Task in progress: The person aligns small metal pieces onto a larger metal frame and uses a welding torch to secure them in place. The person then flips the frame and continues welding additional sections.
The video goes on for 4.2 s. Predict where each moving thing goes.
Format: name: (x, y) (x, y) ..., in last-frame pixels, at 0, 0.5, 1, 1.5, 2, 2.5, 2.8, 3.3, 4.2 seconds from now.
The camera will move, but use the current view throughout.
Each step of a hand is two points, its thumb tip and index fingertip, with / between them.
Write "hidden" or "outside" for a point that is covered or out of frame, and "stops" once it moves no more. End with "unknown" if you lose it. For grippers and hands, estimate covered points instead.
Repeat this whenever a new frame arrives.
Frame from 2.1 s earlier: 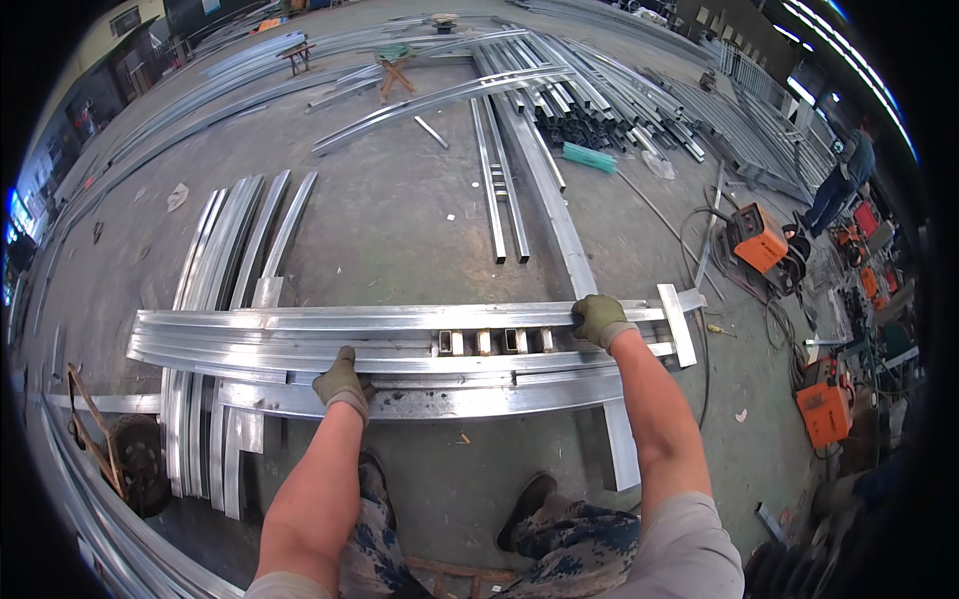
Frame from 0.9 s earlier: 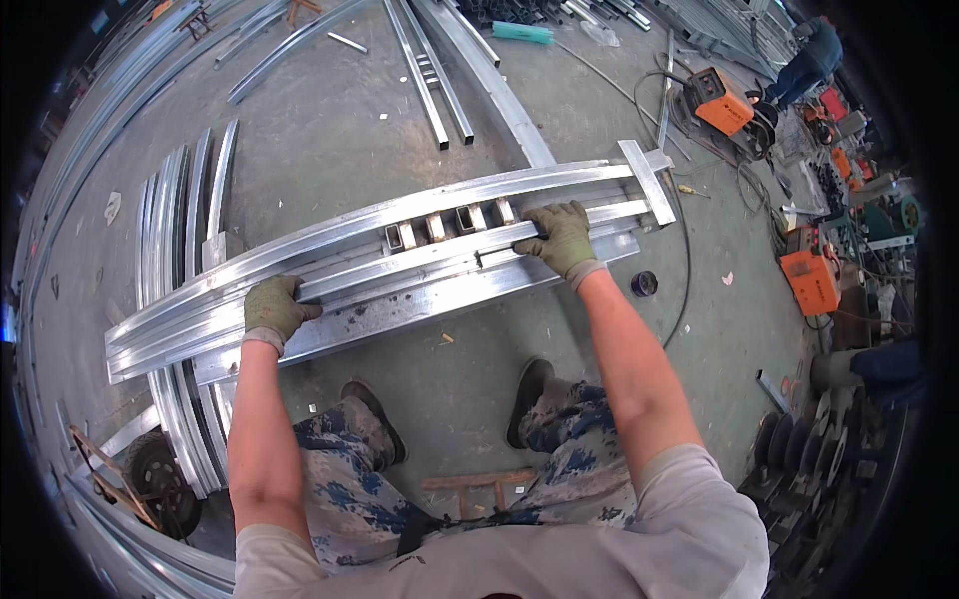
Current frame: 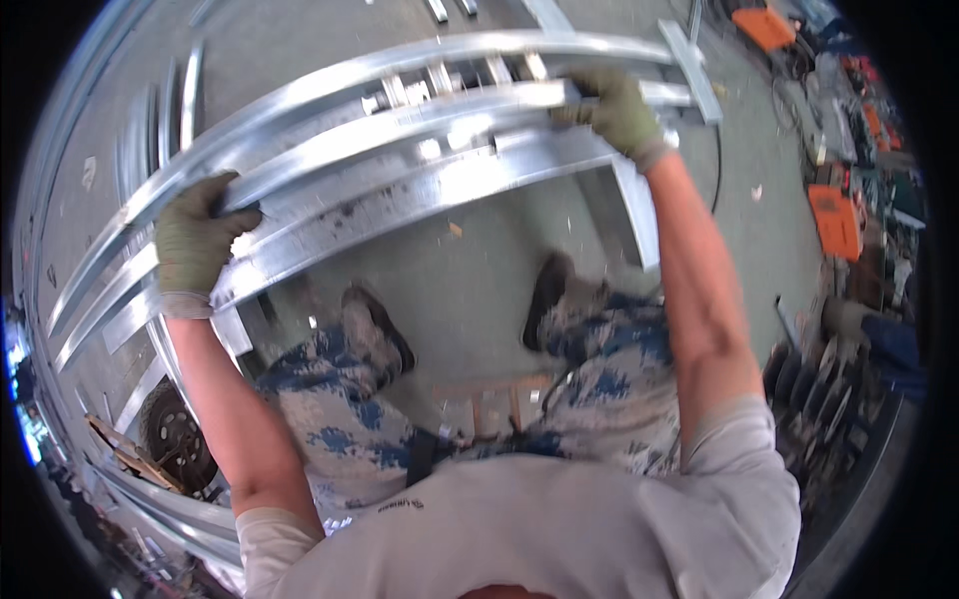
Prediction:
ladder-like steel tube frame: (396, 91) (417, 104) (432, 175) (363, 191) (332, 184) (319, 208) (321, 211) (314, 182) (335, 214)
left hand: (249, 219)/(233, 177) (270, 234)/(254, 186) (281, 244)/(272, 196) (254, 207)/(247, 176) (295, 197)/(273, 174) (414, 279)/(418, 305) (423, 280)/(419, 302) (408, 256)/(394, 277) (337, 257)/(339, 264)
right hand: (555, 115)/(557, 77) (618, 138)/(632, 91) (589, 256)/(621, 227) (492, 303)/(531, 269) (414, 297)/(446, 270) (406, 299)/(423, 286) (456, 335)/(474, 303) (465, 351)/(490, 323) (419, 378)/(430, 340)

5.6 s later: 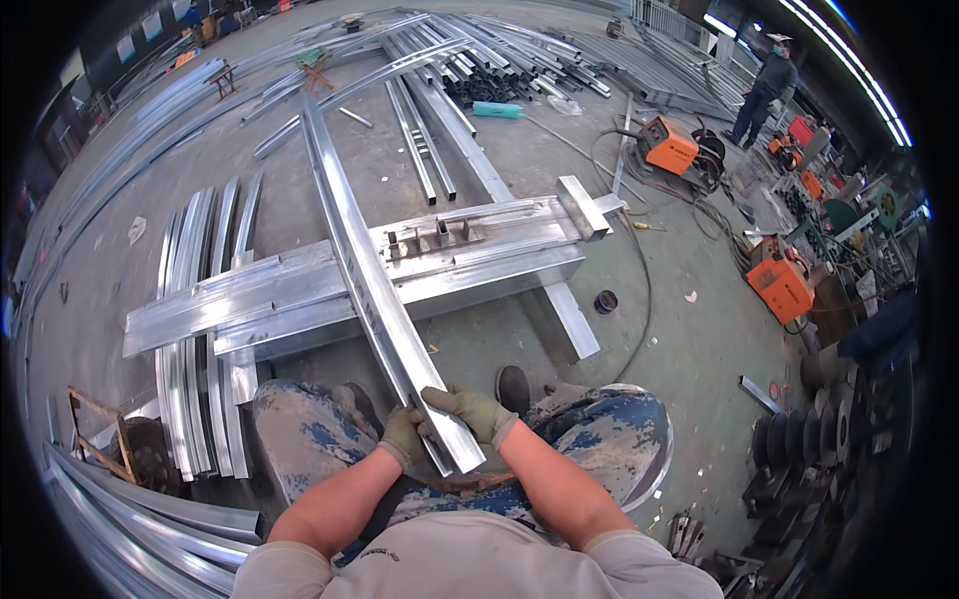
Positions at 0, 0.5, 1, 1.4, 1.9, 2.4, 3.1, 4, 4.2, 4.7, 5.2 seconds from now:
ladder-like steel tube frame: (375, 297) (357, 257) (362, 251) (359, 260) (358, 258) (363, 259) (364, 279) (348, 265) (364, 262) (351, 267) (358, 261)
red-handled welding torch: hidden hidden hidden hidden hidden hidden hidden (584, 386) (584, 386) (591, 372) (598, 358)
left hand: (411, 403)/(425, 401) (432, 396)/(437, 393) (443, 394)/(436, 397) (433, 403)/(410, 411) (427, 394)/(406, 399) (419, 407)/(406, 401) (409, 410)/(390, 398) (380, 415)/(368, 406) (387, 410)/(378, 404) (392, 414)/(375, 408) (408, 410)/(382, 399)
right hand: (426, 391)/(416, 400) (433, 425)/(462, 370) (456, 420)/(472, 369) (448, 426)/(456, 385) (445, 419)/(453, 388) (441, 426)/(455, 390) (438, 415)/(446, 395) (533, 468)/(535, 471) (507, 472)/(517, 460) (532, 440)/(534, 435) (592, 367)/(588, 363)

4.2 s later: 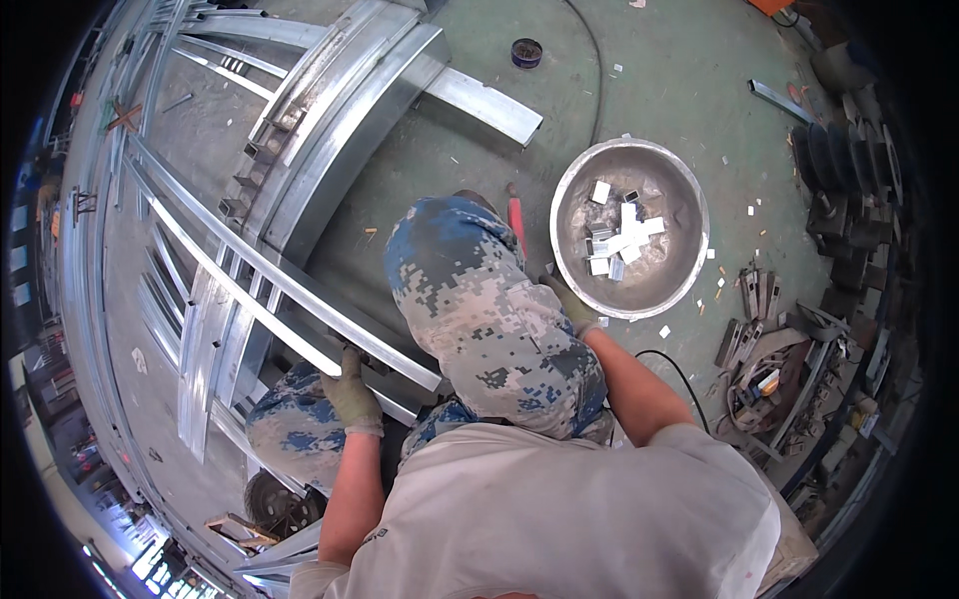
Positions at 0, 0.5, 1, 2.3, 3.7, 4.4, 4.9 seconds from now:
red-handled welding torch: (517, 225) (511, 195) (504, 165) (192, 326) (191, 310) stops
left hand: (349, 349)/(343, 344) (358, 345)/(349, 343) (364, 336)/(346, 333) (374, 335)/(332, 329) (378, 347)/(328, 336) stops
right hand: (529, 300)/(536, 276) (542, 243)/(543, 235) (538, 151)/(534, 144) (255, 251)/(274, 254) (250, 261)/(271, 266) stops

